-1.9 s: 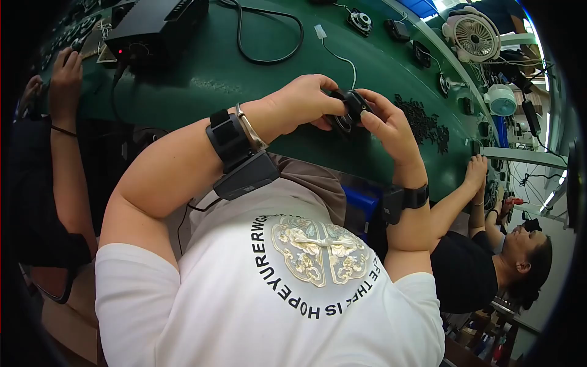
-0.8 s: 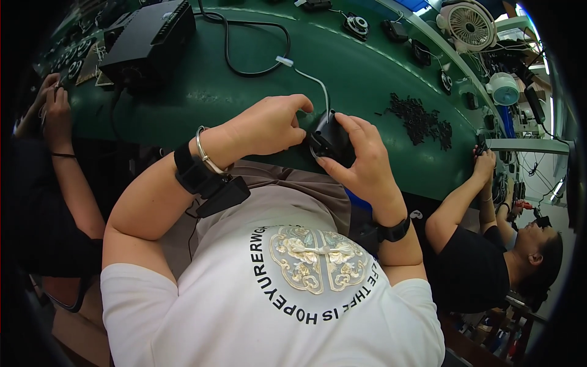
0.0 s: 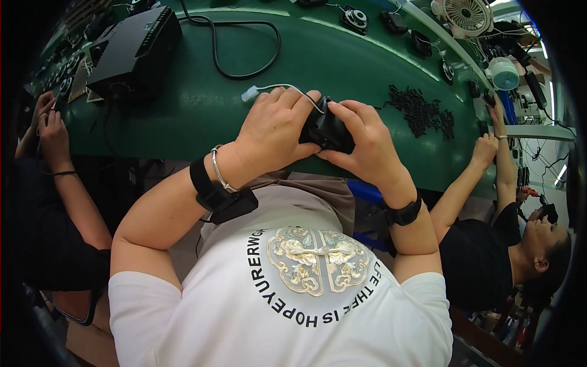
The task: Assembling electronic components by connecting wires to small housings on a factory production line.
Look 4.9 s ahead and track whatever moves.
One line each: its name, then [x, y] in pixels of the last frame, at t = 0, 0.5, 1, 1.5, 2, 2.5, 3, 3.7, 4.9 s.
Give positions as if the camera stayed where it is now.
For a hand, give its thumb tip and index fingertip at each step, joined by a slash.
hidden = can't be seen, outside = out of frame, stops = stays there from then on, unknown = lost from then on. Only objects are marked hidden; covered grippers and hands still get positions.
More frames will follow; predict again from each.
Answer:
black speaker housing with white lead: [329, 128] [333, 126] [329, 130] [333, 129] [330, 129] [318, 133] [311, 140] [313, 136] [322, 134]
left hand: [308, 149]/[320, 98] [313, 138]/[341, 76] [310, 143]/[340, 78] [327, 117]/[325, 110] [313, 127]/[310, 122] [312, 155]/[329, 120] [300, 163]/[323, 127] [304, 160]/[329, 135] [310, 158]/[338, 134]
right hand: [327, 151]/[335, 102] [334, 154]/[335, 105] [331, 157]/[329, 110] [329, 154]/[330, 110] [318, 151]/[328, 107] [334, 161]/[350, 114] [348, 147]/[349, 112] [322, 135]/[322, 105] [340, 117]/[346, 116]

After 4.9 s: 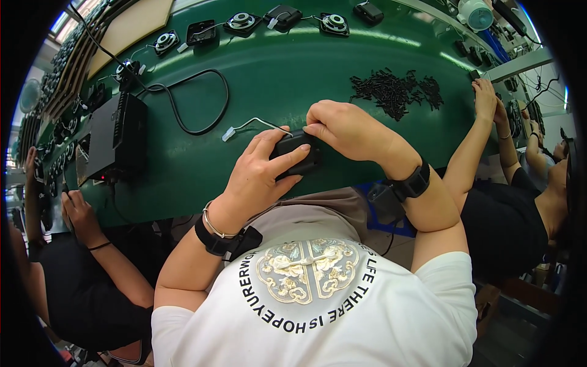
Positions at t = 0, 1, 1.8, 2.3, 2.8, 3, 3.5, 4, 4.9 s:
right hand: [306, 131]/[315, 126] [344, 114]/[349, 108] [357, 112]/[359, 103] [355, 94]/[356, 90] [312, 168]/[311, 166] [302, 175]/[305, 173] [298, 169]/[299, 166] [384, 109]/[387, 104] [289, 136]/[285, 129]

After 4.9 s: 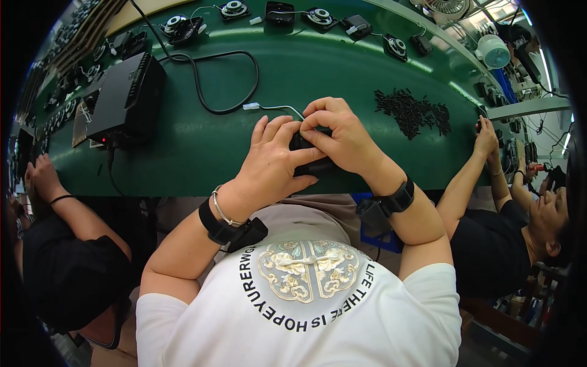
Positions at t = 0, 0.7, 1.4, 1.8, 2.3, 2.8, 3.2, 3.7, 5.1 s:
black speaker housing with white lead: [311, 151] [343, 132] outside outside [329, 2] [348, 16] stops
black speaker housing with white lead: [280, 15] [280, 15] [280, 15] [296, 21] [320, 41] [312, 51] [312, 54] [326, 124] [315, 138]
round speaker on black plate: [319, 17] [319, 17] [312, 30] [302, 76] [310, 95] [315, 98] [304, 126] [309, 146] hidden
left hand: [306, 179]/[321, 155] [296, 163]/[318, 133] outside [309, 23]/[318, 9] [310, 30]/[320, 20] [309, 35]/[307, 31] [289, 64]/[285, 55] [295, 127]/[309, 124] [309, 123]/[306, 115]
right hand: [306, 135]/[304, 128] [337, 69]/[342, 52] [305, 39]/[313, 19] [295, 90]/[307, 75] [300, 115]/[315, 85] [314, 125]/[318, 78] [299, 152]/[311, 111] [312, 138]/[323, 93] unknown

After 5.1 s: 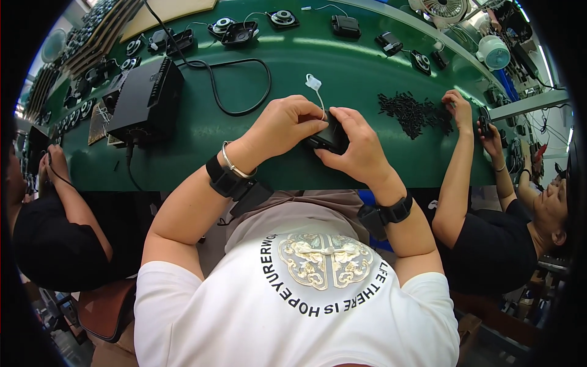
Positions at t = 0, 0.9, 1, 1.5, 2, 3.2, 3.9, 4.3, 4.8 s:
black speaker housing with white lead: [328, 134] [324, 141] [324, 141] [314, 147] [305, 152] [312, 155] [305, 156] [305, 156] [318, 144]
left hand: [321, 123]/[319, 117] [308, 161]/[323, 98] [308, 162]/[322, 99] [310, 166]/[315, 141] [298, 174]/[313, 144] [308, 179]/[323, 149] [297, 179]/[311, 151] [297, 179]/[314, 148] [311, 167]/[327, 137]

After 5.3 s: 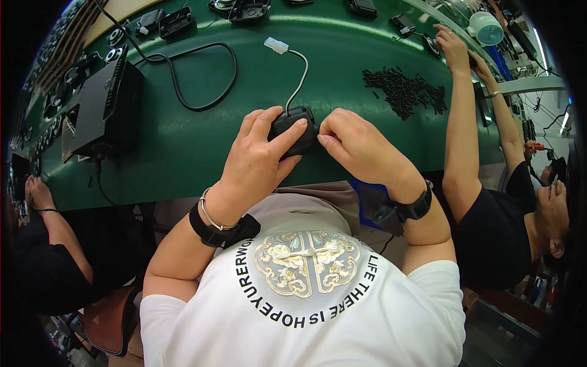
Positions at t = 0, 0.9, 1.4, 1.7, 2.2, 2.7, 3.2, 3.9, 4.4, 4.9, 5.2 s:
black speaker housing with white lead: [294, 132] [294, 132] [289, 133] [290, 131] [290, 134] [292, 134] [290, 133] [285, 137] [280, 142] [304, 106] [407, 14]
right hand: [321, 139]/[326, 135] [360, 106]/[364, 106] [300, 152]/[303, 148] [298, 148]/[301, 144] [323, 125]/[332, 120] [366, 87]/[368, 84] [314, 129]/[311, 122] [279, 118]/[277, 116] [288, 120]/[272, 111] [387, 104]/[387, 97] [383, 113]/[384, 107]

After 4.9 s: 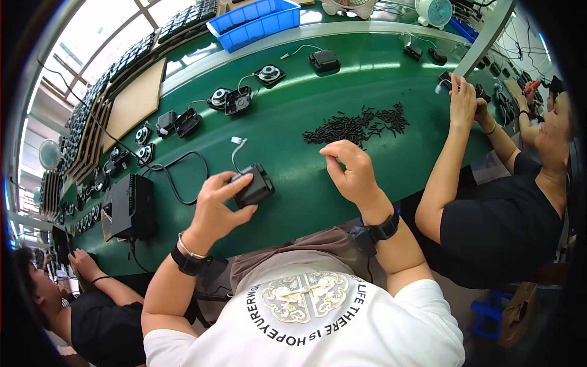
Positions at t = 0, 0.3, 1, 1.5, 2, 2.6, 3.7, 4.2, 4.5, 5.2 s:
black speaker housing with white lead: [253, 186] [308, 64] [374, 60] [378, 55] stops
black speaker housing with white lead: [188, 122] [188, 122] [188, 122] [198, 118] [208, 115] [217, 109] [232, 201] [249, 179] [252, 188] [260, 192]
round speaker on black plate: [219, 98] [219, 98] [219, 98] [219, 98] [219, 98] [248, 92] [263, 195] [255, 206] [252, 211] [258, 195]
left hand: [250, 208]/[251, 176] [305, 85]/[304, 55] [372, 70]/[373, 56] [306, 44]/[310, 38] [211, 121]/[202, 101] [224, 112]/[208, 101] [226, 205]/[224, 194] [233, 195]/[227, 168] [232, 188]/[236, 180] [218, 168]/[219, 164]
right hand: [327, 155]/[321, 150] [326, 165]/[322, 160] [367, 195]/[364, 188] [365, 184]/[361, 178] [258, 98]/[253, 86] [257, 104]/[240, 90] [255, 215]/[249, 179] [242, 190]/[247, 166] [245, 204]/[255, 162] [267, 205]/[258, 166]

